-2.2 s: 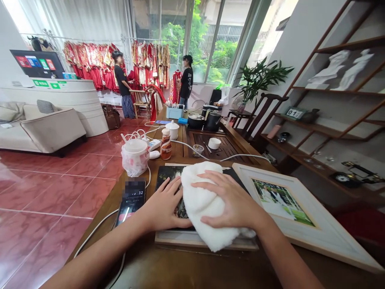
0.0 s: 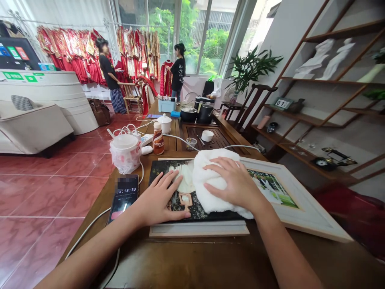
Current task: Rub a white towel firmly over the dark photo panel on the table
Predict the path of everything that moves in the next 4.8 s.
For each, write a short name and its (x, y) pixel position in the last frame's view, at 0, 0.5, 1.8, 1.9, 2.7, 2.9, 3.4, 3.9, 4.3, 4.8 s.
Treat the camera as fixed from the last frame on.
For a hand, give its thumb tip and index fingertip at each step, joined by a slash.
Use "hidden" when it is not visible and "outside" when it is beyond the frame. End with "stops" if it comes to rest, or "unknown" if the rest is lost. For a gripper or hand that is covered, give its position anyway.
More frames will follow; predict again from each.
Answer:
white towel: (220, 183) (206, 193) (212, 188) (208, 191) (205, 194) (207, 190) (211, 190) (219, 184) (201, 196) (204, 196)
right hand: (206, 185)/(205, 171) (203, 225)/(188, 186) (201, 204)/(196, 186) (199, 210)/(192, 191) (198, 212)/(190, 196) (201, 207)/(193, 192) (201, 204)/(195, 190) (209, 192)/(205, 179) (194, 219)/(186, 201) (197, 215)/(188, 198)

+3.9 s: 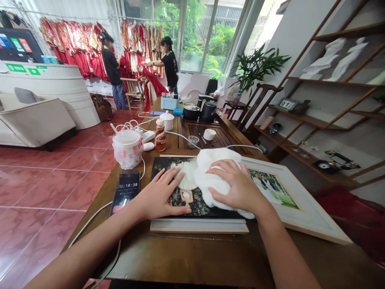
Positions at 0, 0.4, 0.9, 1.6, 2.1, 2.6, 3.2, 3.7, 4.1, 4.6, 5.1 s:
white towel: (221, 181) (203, 193) (206, 192) (224, 180) (218, 183) (207, 189) (221, 181) (225, 180) (207, 191) (217, 184) (232, 178)
right hand: (211, 189)/(207, 177) (195, 215)/(188, 197) (198, 211)/(190, 194) (214, 188)/(209, 176) (206, 194)/(201, 180) (195, 208)/(189, 192) (209, 188)/(206, 177) (211, 187)/(209, 176) (196, 211)/(190, 195) (206, 193)/(201, 181) (216, 180)/(216, 171)

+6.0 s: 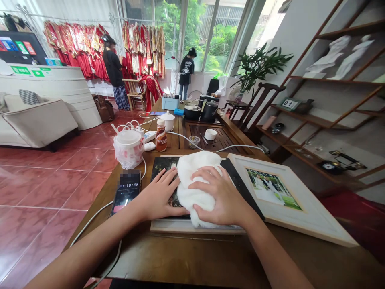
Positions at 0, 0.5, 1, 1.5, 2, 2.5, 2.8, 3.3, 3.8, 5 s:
white towel: (206, 189) (226, 179) (213, 183) (207, 187) (228, 179) (207, 188) (208, 187) (228, 178) (209, 186) (205, 190)
right hand: (196, 207)/(190, 193) (214, 182)/(212, 173) (203, 196)/(198, 184) (200, 202)/(193, 190) (215, 182)/(213, 173) (197, 205)/(191, 192) (200, 201)/(194, 189) (215, 181)/(213, 172) (198, 199)/(193, 188) (195, 206)/(189, 195)

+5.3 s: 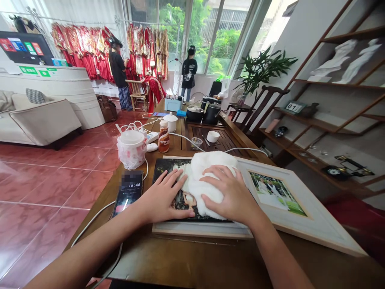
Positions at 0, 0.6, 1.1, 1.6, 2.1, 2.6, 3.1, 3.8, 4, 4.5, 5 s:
white towel: (215, 186) (213, 190) (226, 186) (209, 192) (224, 186) (209, 192) (223, 186) (209, 193) (218, 185) (213, 189) (225, 184)
right hand: (204, 195)/(201, 185) (201, 204)/(196, 191) (209, 184)/(209, 177) (205, 212)/(196, 197) (206, 184)/(206, 175) (204, 212)/(194, 196) (205, 185)/(205, 176) (203, 211)/(195, 195) (204, 190)/(202, 180) (203, 202)/(197, 188) (208, 181)/(208, 174)

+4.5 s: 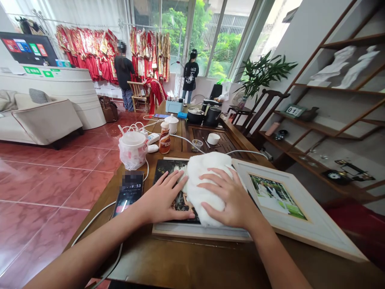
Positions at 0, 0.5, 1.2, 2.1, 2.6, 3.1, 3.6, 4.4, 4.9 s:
white towel: (214, 191) (225, 186) (212, 189) (211, 190) (229, 185) (213, 190) (214, 190) (227, 184) (214, 189)
right hand: (203, 204)/(198, 190) (208, 183)/(209, 176) (202, 200)/(198, 186) (199, 204)/(196, 189) (208, 186)/(210, 175) (202, 203)/(198, 187) (199, 207)/(195, 188) (209, 191)/(209, 179) (202, 203)/(198, 189)

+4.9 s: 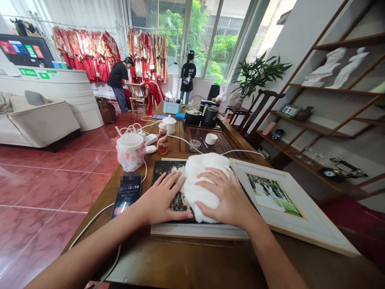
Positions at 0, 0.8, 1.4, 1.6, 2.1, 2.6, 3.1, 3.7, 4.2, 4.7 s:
white towel: (211, 189) (208, 191) (224, 184) (210, 190) (226, 184) (207, 191) (227, 183) (222, 184) (210, 192) (233, 182)
right hand: (199, 203)/(196, 188) (194, 210)/(189, 194) (206, 192)/(205, 181) (196, 207)/(192, 191) (209, 185)/(210, 175) (197, 209)/(191, 194) (211, 187)/(210, 177) (209, 192)/(207, 180) (195, 211)/(192, 192) (217, 185)/(218, 176)

